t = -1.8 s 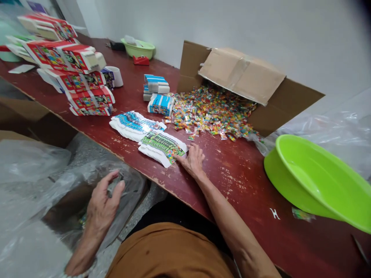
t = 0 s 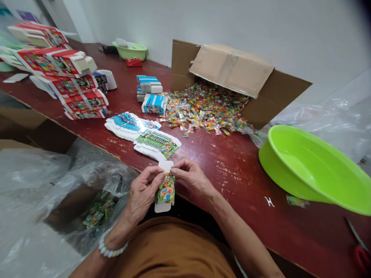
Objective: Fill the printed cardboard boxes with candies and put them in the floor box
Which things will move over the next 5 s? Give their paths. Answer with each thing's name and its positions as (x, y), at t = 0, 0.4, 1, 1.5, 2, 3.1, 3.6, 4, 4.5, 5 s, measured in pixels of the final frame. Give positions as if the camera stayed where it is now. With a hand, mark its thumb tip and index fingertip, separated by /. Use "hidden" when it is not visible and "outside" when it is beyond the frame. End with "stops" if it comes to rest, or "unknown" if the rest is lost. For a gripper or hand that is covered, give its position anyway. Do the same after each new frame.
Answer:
green printed candy box: (166, 188) (162, 192) (163, 190) (163, 198) (135, 224) (153, 200) (152, 199) (149, 198) hidden hidden
green printed candy box: (169, 149) (169, 149) (169, 149) (169, 149) (169, 149) (169, 149) (169, 149) (169, 149) (170, 149) (158, 185)
small clear candy packet: hidden hidden hidden (185, 135) (191, 146) hidden hidden hidden hidden hidden
left hand: (167, 173)/(164, 173) (163, 169)/(169, 172) (161, 171)/(176, 180) (167, 185)/(167, 180) (133, 229)/(137, 220) (162, 179)/(166, 174) (150, 170)/(169, 171) (158, 176)/(164, 170) (86, 186)/(79, 180) (155, 182)/(172, 182)
right hand: (170, 171)/(173, 169) (168, 173)/(169, 175) (168, 174)/(169, 176) (184, 139)/(181, 135) (193, 146)/(189, 144) (160, 185)/(158, 181) (156, 184)/(160, 185) (154, 195)/(155, 186) (171, 150)/(179, 142) (169, 163)/(172, 162)

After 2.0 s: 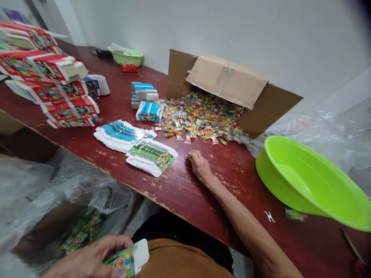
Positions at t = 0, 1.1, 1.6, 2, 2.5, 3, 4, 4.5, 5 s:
green printed candy box: (126, 262) (151, 227) (150, 225) (147, 225) hidden hidden hidden hidden hidden
green printed candy box: (165, 161) (165, 161) (165, 161) (165, 161) (166, 161) (155, 212) (158, 224) (159, 239) (162, 231)
left hand: (122, 265)/(127, 250) (159, 203)/(163, 193) (145, 191)/(166, 189) (154, 198)/(161, 188) (67, 211)/(59, 202) (151, 210)/(170, 204) (165, 225)/(176, 222) (167, 228)/(181, 227) (177, 230)/(175, 217)
right hand: (191, 157)/(187, 155) (156, 210)/(154, 203) (152, 209)/(156, 208) (149, 222)/(150, 210) (168, 162)/(176, 153) (167, 183)/(170, 179) (161, 211)/(160, 204) (167, 218)/(169, 216) (165, 214)/(172, 209)

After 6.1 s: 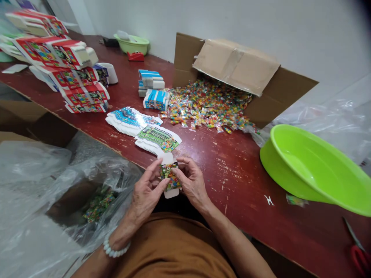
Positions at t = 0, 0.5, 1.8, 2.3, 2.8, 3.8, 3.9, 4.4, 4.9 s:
green printed candy box: (170, 176) (170, 193) (166, 189) (161, 203) (140, 197) (167, 189) (167, 190) (166, 190) (164, 189)
left hand: (170, 178)/(162, 161) (172, 178)/(165, 171) (167, 166)/(176, 168) (162, 190)/(162, 188) (150, 191)/(152, 184) (170, 170)/(177, 182) (171, 171)/(177, 184) (170, 167)/(175, 177) (160, 166)/(178, 172)
right hand: (173, 170)/(175, 162) (172, 172)/(174, 170) (171, 178)/(171, 184) (186, 133)/(188, 124) (199, 147)/(194, 145) (169, 175)/(170, 166) (166, 180)/(167, 168) (169, 173)/(168, 172) (166, 173)/(167, 177)

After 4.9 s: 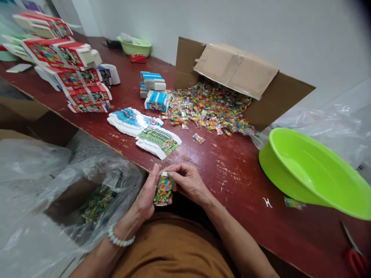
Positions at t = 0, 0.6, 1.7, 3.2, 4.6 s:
green printed candy box: (163, 189) (133, 188) hidden hidden hidden
green printed candy box: (170, 145) (170, 145) (160, 187) (165, 181) (161, 194)
left hand: (160, 166)/(177, 173) (133, 172)/(138, 165) (162, 188)/(173, 193) (179, 181)/(176, 179) (156, 170)/(170, 175)
right hand: (166, 173)/(166, 177) (166, 163)/(166, 157) (165, 160)/(164, 160) (172, 170)/(174, 175) (159, 178)/(165, 179)

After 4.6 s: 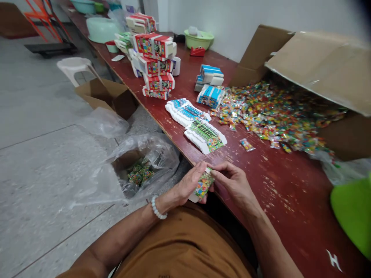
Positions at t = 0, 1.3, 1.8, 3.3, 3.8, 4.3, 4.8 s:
green printed candy box: (202, 185) (176, 202) (196, 180) (196, 183) (193, 181) (140, 167) hidden
green printed candy box: (214, 142) (214, 142) (214, 142) (214, 142) (214, 142) (211, 144) (211, 174)
small clear candy packet: (247, 145) (244, 143) (212, 168) hidden hidden hidden hidden
left hand: (205, 163)/(214, 172) (181, 207)/(179, 200) (203, 188)/(207, 175) (196, 157)/(212, 163) (203, 161)/(208, 159) (169, 153)/(166, 146) (220, 169)/(228, 178)
right hand: (210, 171)/(212, 174) (243, 143)/(244, 145) (215, 168)/(211, 167) (206, 170)/(204, 172) (201, 173)/(199, 170) (215, 141)/(222, 139) (226, 151)/(221, 153)

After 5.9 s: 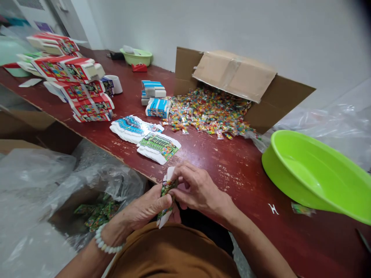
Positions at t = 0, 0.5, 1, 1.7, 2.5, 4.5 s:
green printed candy box: (167, 196) (167, 201) (167, 177) (166, 192) (164, 192) (158, 182)
left hand: (173, 198)/(185, 199) (181, 206)/(176, 209) (178, 185)/(175, 178) (168, 177)/(165, 174) (162, 169)/(174, 191) (164, 184)/(164, 176)
right hand: (174, 189)/(172, 186) (171, 203)/(170, 187) (172, 175)/(169, 178) (170, 173)/(172, 169) (167, 175)/(170, 175) (196, 138)/(194, 144)

